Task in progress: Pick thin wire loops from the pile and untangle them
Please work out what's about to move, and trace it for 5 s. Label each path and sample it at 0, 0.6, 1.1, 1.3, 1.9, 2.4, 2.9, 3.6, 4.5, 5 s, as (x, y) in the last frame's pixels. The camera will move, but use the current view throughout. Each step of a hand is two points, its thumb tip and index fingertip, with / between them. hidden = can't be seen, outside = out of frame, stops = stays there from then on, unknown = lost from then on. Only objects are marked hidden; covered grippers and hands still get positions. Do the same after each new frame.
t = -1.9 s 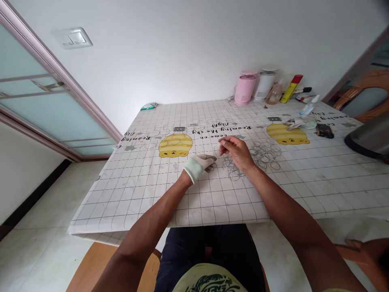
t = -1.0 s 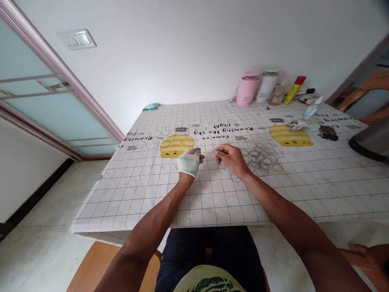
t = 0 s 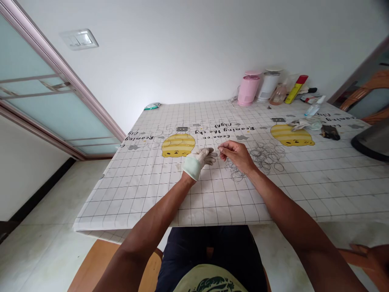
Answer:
left hand: (210, 147)/(213, 151) (209, 152)/(210, 153) (207, 150)/(208, 150) (206, 149)/(207, 150) (203, 144)/(207, 149) (211, 152)/(213, 152) (211, 153)/(213, 153) (212, 156)/(214, 157) (215, 162)/(217, 163) (210, 154)/(212, 155)
right hand: (219, 148)/(219, 150) (213, 160)/(214, 161) (214, 156)/(221, 163) (214, 154)/(219, 163) (221, 148)/(228, 157) (218, 151)/(223, 156) (216, 153)/(215, 153) (221, 147)/(215, 151) (222, 145)/(219, 148) (219, 148)/(217, 151)

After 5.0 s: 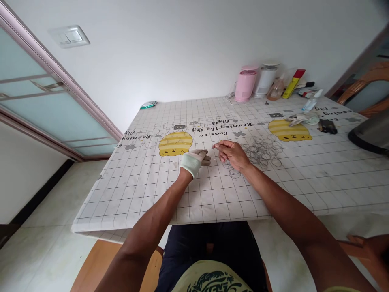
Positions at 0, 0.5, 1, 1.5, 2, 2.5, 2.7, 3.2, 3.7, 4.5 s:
left hand: (207, 152)/(209, 152) (206, 152)/(209, 155) (203, 148)/(206, 150) (201, 144)/(203, 147) (215, 150)/(215, 154) (212, 148)/(215, 152) (197, 140)/(208, 150) (203, 146)/(208, 156) (204, 146)/(205, 148) (211, 155)/(209, 161)
right hand: (216, 145)/(214, 148) (211, 148)/(211, 153) (219, 139)/(214, 145) (214, 147)/(212, 149) (216, 144)/(214, 147) (219, 142)/(217, 147) (219, 142)/(217, 147) (217, 143)/(217, 147) (212, 153)/(208, 154) (212, 141)/(214, 146)

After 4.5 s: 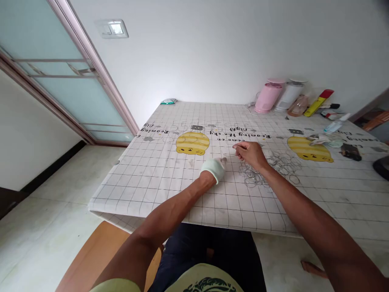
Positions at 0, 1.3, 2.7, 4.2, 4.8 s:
thin wire loop: (232, 150) (249, 143) hidden hidden hidden
thin wire loop: hidden hidden (271, 168) (244, 153) (231, 153)
left hand: (228, 160)/(226, 166) (230, 164)/(227, 169) (229, 163)/(226, 170) (238, 165)/(236, 150) (227, 155)/(230, 154)
right hand: (233, 146)/(233, 151) (249, 144)/(249, 148) (274, 172)/(269, 175) (247, 152)/(246, 154) (236, 153)/(233, 152)

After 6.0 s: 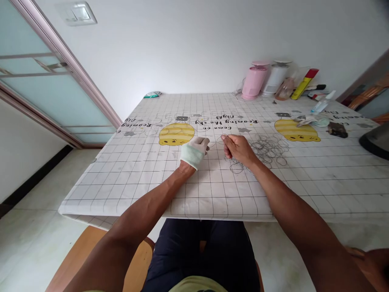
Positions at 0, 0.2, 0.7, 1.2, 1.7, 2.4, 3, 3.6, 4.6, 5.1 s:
left hand: (208, 140)/(211, 145) (208, 140)/(211, 144) (209, 141)/(212, 147) (211, 146)/(215, 145) (213, 154)/(217, 156) (211, 146)/(216, 146) (208, 153)/(212, 155) (212, 146)/(217, 147) (217, 146)/(220, 145) (218, 145)/(218, 149)
right hand: (222, 137)/(228, 151) (220, 138)/(227, 151) (221, 142)/(219, 136) (219, 143)/(215, 146) (218, 143)/(217, 152) (221, 140)/(216, 140) (221, 147)/(212, 149) (222, 138)/(219, 143) (223, 137)/(222, 138) (229, 134)/(223, 137)

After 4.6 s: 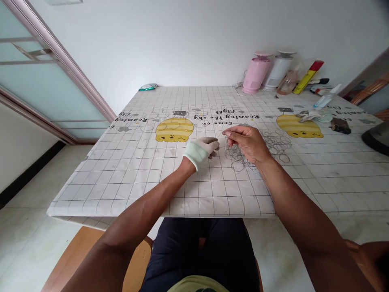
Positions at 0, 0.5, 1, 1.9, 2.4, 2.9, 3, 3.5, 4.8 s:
thin wire loop: (221, 136) (221, 137) (217, 137) (216, 143) (217, 142) (222, 140) (223, 139) (221, 141) (223, 144)
left hand: (217, 143)/(220, 142) (219, 141)/(219, 146) (219, 136)/(222, 146) (215, 147)/(217, 155) (217, 146)/(219, 155) (228, 149)/(228, 157) (229, 148)/(230, 153) (227, 151)/(226, 156) (227, 150)/(228, 158)
right hand: (225, 133)/(223, 134) (232, 130)/(225, 133) (222, 136)/(219, 136) (218, 144)/(215, 146) (219, 142)/(216, 143) (223, 136)/(220, 136) (224, 134)/(221, 135) (222, 136)/(220, 137) (223, 137)/(222, 141)

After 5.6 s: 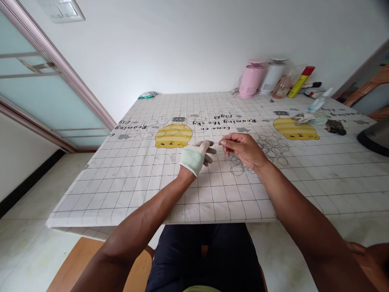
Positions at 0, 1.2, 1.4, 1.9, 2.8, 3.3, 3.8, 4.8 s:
thin wire loop: (216, 144) (213, 141) (211, 142) (209, 150) (213, 141) stops
left hand: (209, 141)/(214, 144) (208, 143)/(210, 141) (205, 137)/(208, 137) (207, 145)/(210, 141) (209, 140)/(209, 147) (211, 143)/(212, 147) stops
right hand: (222, 142)/(220, 145) (221, 143)/(216, 145) (219, 146)/(213, 148) (214, 155)/(209, 159) (221, 144)/(215, 145) (219, 141)/(216, 142) (219, 142)/(216, 142) (218, 147)/(211, 149)

